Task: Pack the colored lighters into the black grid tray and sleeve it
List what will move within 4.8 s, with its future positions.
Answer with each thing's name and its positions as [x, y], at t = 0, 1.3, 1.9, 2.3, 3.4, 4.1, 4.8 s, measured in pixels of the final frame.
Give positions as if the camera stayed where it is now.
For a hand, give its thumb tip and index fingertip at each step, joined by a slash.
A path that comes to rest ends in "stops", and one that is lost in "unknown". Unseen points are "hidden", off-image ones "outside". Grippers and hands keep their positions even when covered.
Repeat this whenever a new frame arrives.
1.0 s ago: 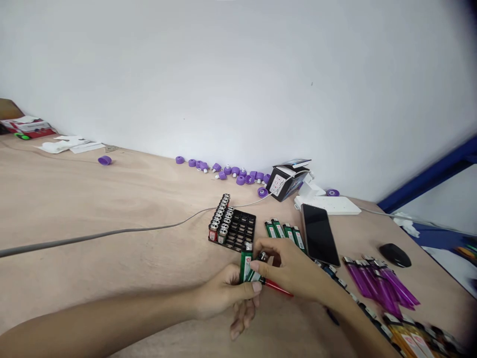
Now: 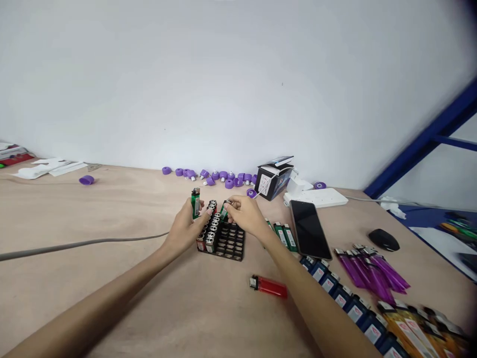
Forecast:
green lighter: [196, 204] [207, 217] [229, 204] [223, 213] [220, 213] hidden hidden
green lighter: [281, 234] [281, 234] [281, 234] [281, 234] [281, 234] [269, 232] [229, 239]
left hand: [211, 208]/[205, 202] [214, 211]/[214, 236] [212, 213]/[212, 201] [215, 219]/[216, 202] [218, 218]/[214, 199] [218, 219]/[214, 200] [230, 251]/[229, 248]
right hand: [226, 205]/[226, 210] [212, 204]/[209, 205] [231, 198]/[229, 196] [225, 207]/[221, 208] [230, 207]/[217, 207] [268, 226]/[271, 227] [225, 234]/[224, 233]

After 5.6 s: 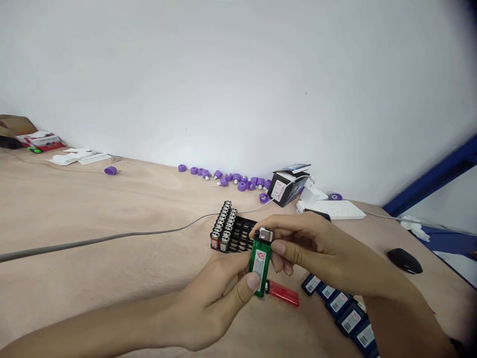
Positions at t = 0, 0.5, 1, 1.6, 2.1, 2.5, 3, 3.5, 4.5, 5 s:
green lighter: [260, 263] [255, 262] [243, 206] [241, 211] [238, 211] [240, 210] [240, 209] [240, 211] [236, 209] [236, 209]
left hand: [265, 273]/[279, 287] [249, 263]/[243, 306] [229, 214]/[230, 221] [229, 222]/[236, 206] [229, 223]/[237, 208] [229, 223]/[236, 207] [230, 223]/[237, 209] [229, 223]/[234, 208] [228, 218]/[226, 200] [229, 215]/[223, 198]
right hand: [266, 244]/[251, 247] [257, 257]/[258, 253] [247, 199]/[252, 196] [243, 210]/[237, 200] [239, 208]/[234, 205] [240, 205]/[237, 205] [238, 205]/[234, 204] [240, 213]/[229, 213] [243, 216]/[236, 215] [276, 224]/[287, 233]

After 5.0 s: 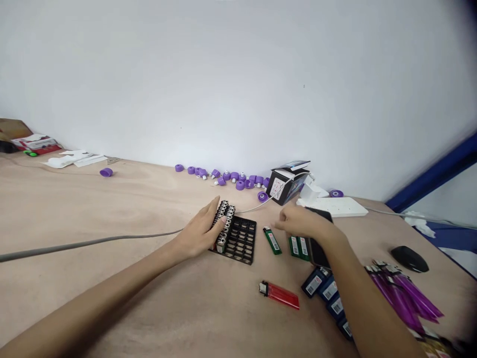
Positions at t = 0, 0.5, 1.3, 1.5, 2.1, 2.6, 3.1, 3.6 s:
green lighter: [272, 241] [263, 241] [260, 318] [251, 321] [242, 244] [248, 201] [238, 208] [234, 207]
left hand: [225, 215]/[220, 197] [229, 227]/[230, 231] outside unknown
right hand: [275, 223]/[287, 233] [251, 228]/[259, 235] [260, 323]/[238, 283] [239, 341]/[248, 297] [244, 231]/[235, 224] [251, 198]/[249, 192] [238, 204]/[234, 197] [238, 205]/[231, 197]

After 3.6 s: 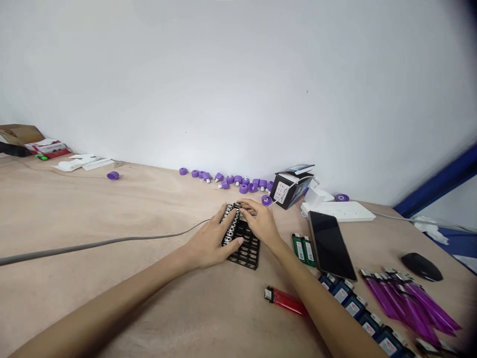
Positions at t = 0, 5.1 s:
blue lighter: [327, 282] [278, 308]
right hand: [242, 209]/[235, 201] [271, 303]/[276, 315]

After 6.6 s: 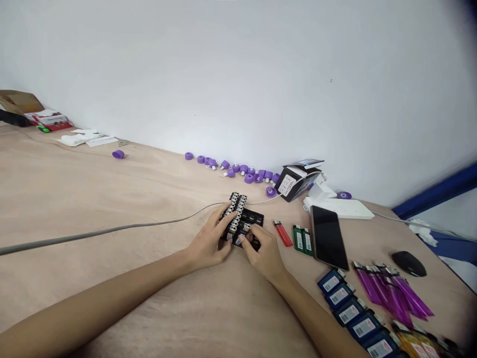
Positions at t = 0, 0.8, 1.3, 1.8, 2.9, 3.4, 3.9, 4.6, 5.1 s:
blue lighter: [330, 282] [330, 282] [330, 282] [314, 283] [264, 290] [275, 301] [277, 306] [267, 306] [263, 292]
blue lighter: [338, 296] [338, 296] [338, 296] [324, 300] [283, 319] [284, 317] [288, 315] [277, 312] [272, 293]
blue lighter: [349, 312] [349, 312] [349, 312] [341, 328] hidden hidden hidden [352, 329] [352, 329]
left hand: [228, 239]/[241, 212] [229, 238]/[240, 212] [231, 256]/[246, 241] [240, 301]/[257, 302] [253, 296]/[254, 292] [271, 311]/[264, 308] [280, 321]/[270, 318] [273, 289]/[288, 342] [268, 282]/[269, 305]
right hand: [242, 234]/[247, 244] [263, 254]/[259, 253] [340, 279]/[352, 275] [320, 285]/[324, 276] [281, 314]/[290, 298] [297, 322]/[289, 305] [287, 316]/[285, 310] [278, 289]/[266, 282] [264, 273]/[258, 271]

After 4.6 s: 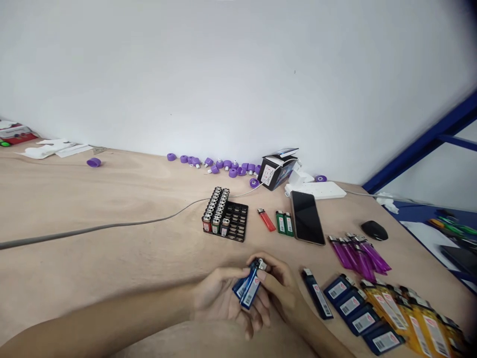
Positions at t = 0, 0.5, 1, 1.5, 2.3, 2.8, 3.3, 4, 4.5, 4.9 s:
blue lighter: [244, 282] [239, 271] [234, 265] [238, 263] [232, 256] [251, 298] [254, 317] [253, 314] [224, 250] [238, 217]
blue lighter: [252, 285] [246, 270] [240, 266] [243, 281] [243, 267] [235, 216] [233, 217] [226, 221] stops
left hand: [253, 269]/[267, 312] [247, 262]/[251, 284] [243, 251]/[243, 279] [248, 262]/[253, 286] [244, 255]/[246, 272] [245, 299]/[241, 310] [248, 314]/[241, 316] [248, 317]/[239, 315] [245, 259]/[228, 273] [228, 256]/[226, 248]
right hand: [257, 268]/[248, 265] [244, 256]/[240, 256] [247, 258]/[239, 240] [248, 256]/[240, 248] [247, 252]/[248, 258] [241, 208]/[241, 214] [233, 215]/[230, 214] [231, 222]/[221, 217] [237, 251]/[234, 256] [244, 213]/[243, 217]

